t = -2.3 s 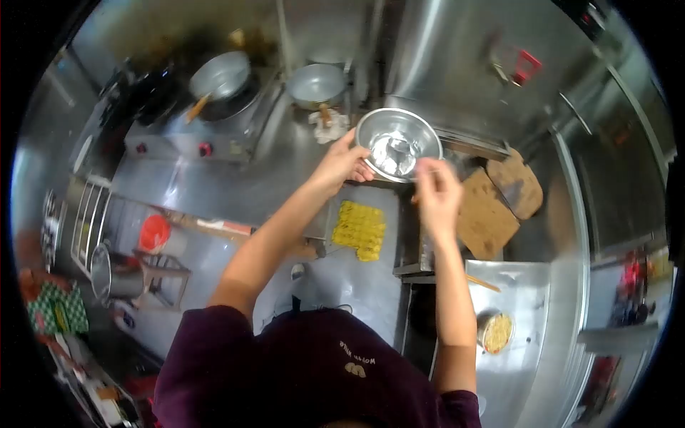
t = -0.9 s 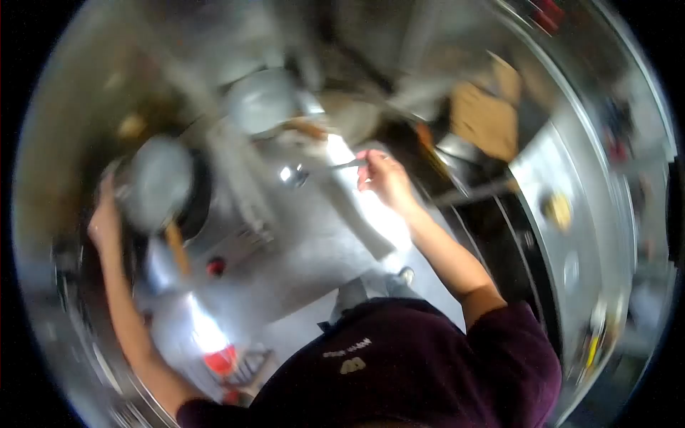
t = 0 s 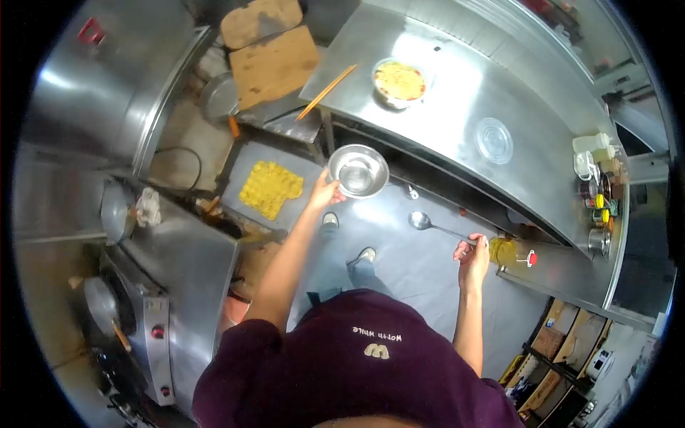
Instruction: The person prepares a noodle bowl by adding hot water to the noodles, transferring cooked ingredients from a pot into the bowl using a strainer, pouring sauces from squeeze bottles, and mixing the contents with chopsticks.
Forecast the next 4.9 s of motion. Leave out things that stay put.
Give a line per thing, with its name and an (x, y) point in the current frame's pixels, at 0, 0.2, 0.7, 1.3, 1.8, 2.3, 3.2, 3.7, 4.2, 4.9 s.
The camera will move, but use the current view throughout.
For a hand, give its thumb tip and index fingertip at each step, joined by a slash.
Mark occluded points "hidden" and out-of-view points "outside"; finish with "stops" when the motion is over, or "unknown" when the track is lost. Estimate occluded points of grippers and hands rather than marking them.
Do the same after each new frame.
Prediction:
small stainless steel bowl: (359, 171) (391, 146) hidden hidden hidden hidden hidden hidden hidden hidden
metal ladle: (427, 224) (442, 197) (405, 75) (404, 70) (480, 103) (590, 236) (466, 187) (405, 181) (372, 145) hidden
left hand: (338, 182)/(330, 168) (374, 151)/(366, 139) (389, 135)/(387, 130) (313, 209)/(313, 207) (321, 207)/(321, 209) (316, 213)/(315, 213) (312, 223)/(316, 221) (315, 236)/(319, 239) (304, 234)/(307, 237) (311, 179)/(313, 184)
right hand: (487, 238)/(474, 237) (500, 225)/(488, 223) (450, 100)/(444, 97) (447, 89)/(440, 89) (598, 65)/(579, 63) unknown

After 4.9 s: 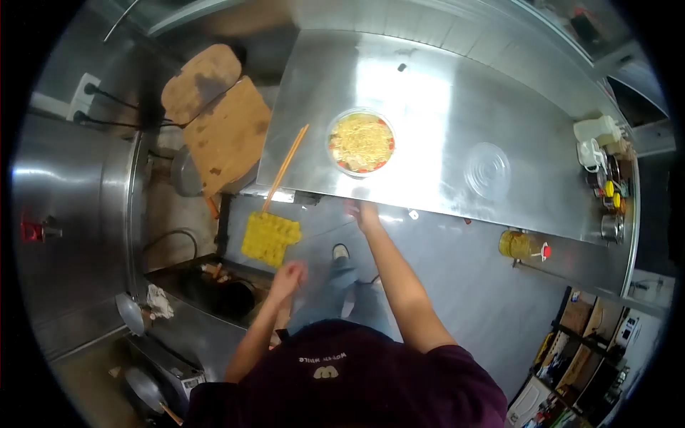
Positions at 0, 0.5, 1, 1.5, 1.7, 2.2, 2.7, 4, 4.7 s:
plastic bowl of noodles: (362, 142) (372, 132) (376, 132) (562, 209) (582, 209) (592, 182) (595, 259) stops
left hand: (301, 266)/(305, 268) (328, 116)/(330, 118) (337, 111)/(337, 115) (517, 162)/(512, 165) (543, 167)/(539, 169) (568, 157)/(565, 161) (555, 163)/(546, 157) (600, 137)/(596, 135) (606, 303)/(605, 299)
right hand: (358, 191)/(356, 189) (403, 137)/(401, 140) (403, 134)/(402, 135) (561, 205)/(556, 205) (576, 210)/(573, 208) (588, 193)/(584, 192) (584, 203)/(579, 199) (583, 246)/(580, 243) (524, 390)/(522, 387)

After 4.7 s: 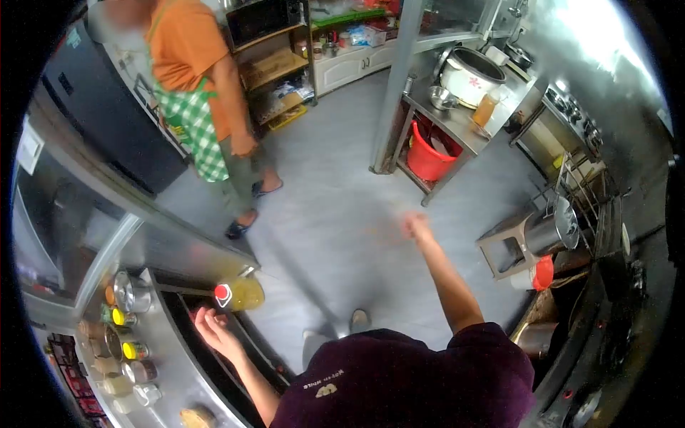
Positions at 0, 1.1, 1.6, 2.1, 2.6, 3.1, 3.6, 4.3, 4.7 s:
squeeze bottle of amber liquid: (486, 109) (485, 95) (440, 115) (301, 188) (150, 364) (118, 367) (152, 389) (173, 408) (168, 409)
left hand: (207, 316)/(206, 309) (380, 259)/(375, 264) (400, 317)/(403, 318) (408, 386)/(411, 382) (392, 379)/(394, 375) (355, 396)/(362, 391) (353, 387)/(357, 382) (372, 377)/(372, 371) (370, 381)/(372, 376)
right hand: (405, 212)/(403, 219) (481, 95)/(482, 92) (472, 79)/(476, 68) (282, 185)/(268, 165) (163, 343)/(148, 335) (165, 359)/(154, 355) (177, 371)/(169, 372) (187, 386)/(184, 393) (181, 385)/(179, 393)

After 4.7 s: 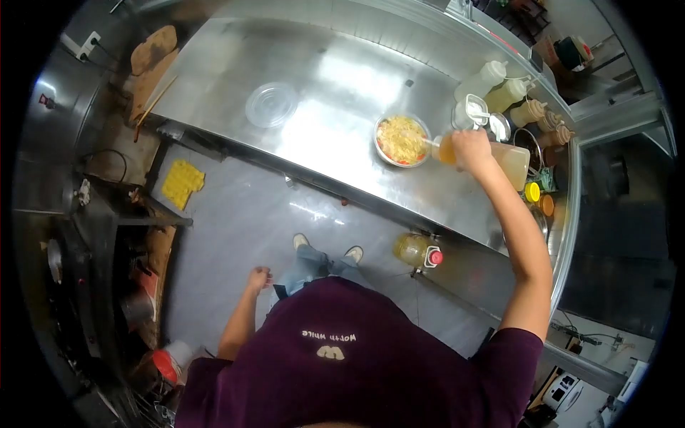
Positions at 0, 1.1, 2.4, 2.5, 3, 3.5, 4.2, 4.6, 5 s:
squeeze bottle of amber liquid: (483, 157) (464, 227) outside outside hidden hidden hidden hidden hidden
left hand: (267, 268)/(269, 270) (269, 263)/(269, 264) (382, 385)/(382, 379) (369, 370)/(368, 365) (288, 350)/(284, 344) (263, 320)/(263, 318) (264, 247)/(266, 249) (297, 240)/(298, 243) (287, 255)/(289, 258)
right hand: (462, 161)/(461, 147) (464, 218)/(473, 208) outside outside outside (395, 399)/(408, 400) (489, 228)/(501, 225) (510, 97)/(529, 108) (523, 102)/(541, 114)

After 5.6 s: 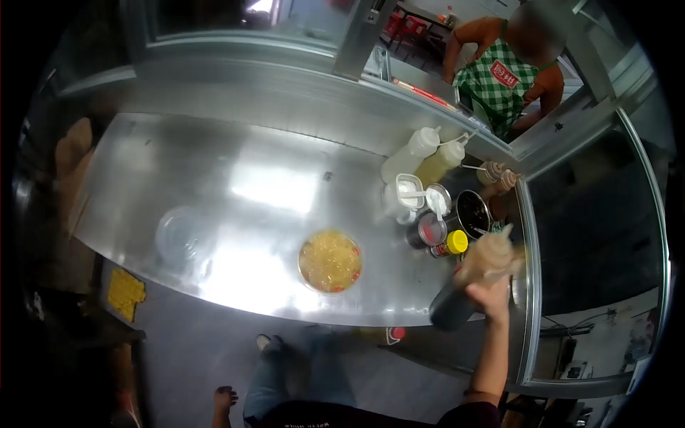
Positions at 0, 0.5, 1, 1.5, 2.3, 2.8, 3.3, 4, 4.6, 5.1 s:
squeeze bottle of dark sauce: (471, 280) (428, 298) (413, 291) (420, 302) (509, 212) (503, 161) (474, 173) (481, 171) stops
left hand: (228, 385)/(232, 387) (233, 380)/(239, 382) (242, 396)/(246, 396) (230, 382)/(235, 381) (246, 354)/(249, 353) (264, 374)/(260, 370) (257, 366)/(260, 367) (279, 351)/(279, 352) (282, 347)/(280, 349) (251, 344)/(252, 346)
right hand: (472, 289)/(481, 247) (416, 305)/(414, 272) (404, 301)/(401, 269) (406, 312)/(410, 282) (512, 203)/(518, 186) (496, 147)/(512, 152) (464, 170)/(482, 167) (461, 245)/(468, 229) (473, 247)/(479, 233) (436, 275)/(443, 258)

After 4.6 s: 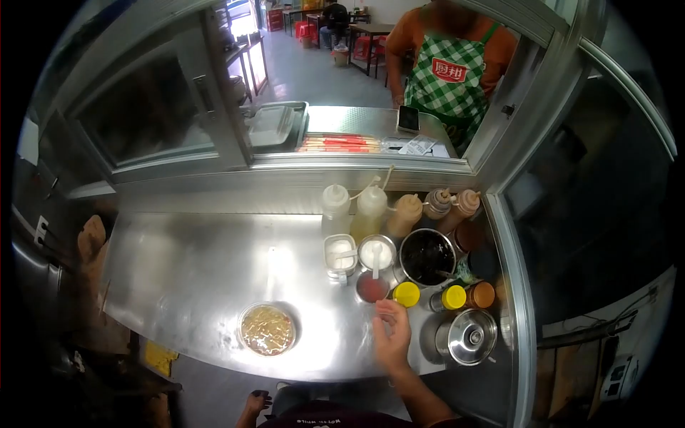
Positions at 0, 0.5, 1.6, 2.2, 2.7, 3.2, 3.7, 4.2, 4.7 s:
pair of wooden chopsticks: (102, 306) (102, 306) (102, 306) (114, 289) (165, 379) outside (269, 382) (273, 364) (295, 357)
left hand: (266, 393)/(267, 394) (246, 390)/(248, 392) (117, 318)/(114, 315) (120, 294)/(119, 296) (190, 372)/(189, 365) outside/(285, 427) (202, 335)/(209, 329) (230, 332)/(239, 330) (212, 326)/(221, 324)
right hand: (375, 319)/(384, 303) (314, 353)/(321, 338) (204, 343)/(202, 339) (164, 342)/(165, 338) (204, 374)/(208, 355) (289, 418)/(284, 418) (292, 371)/(295, 371) (296, 360)/(297, 351) (323, 353)/(316, 349)

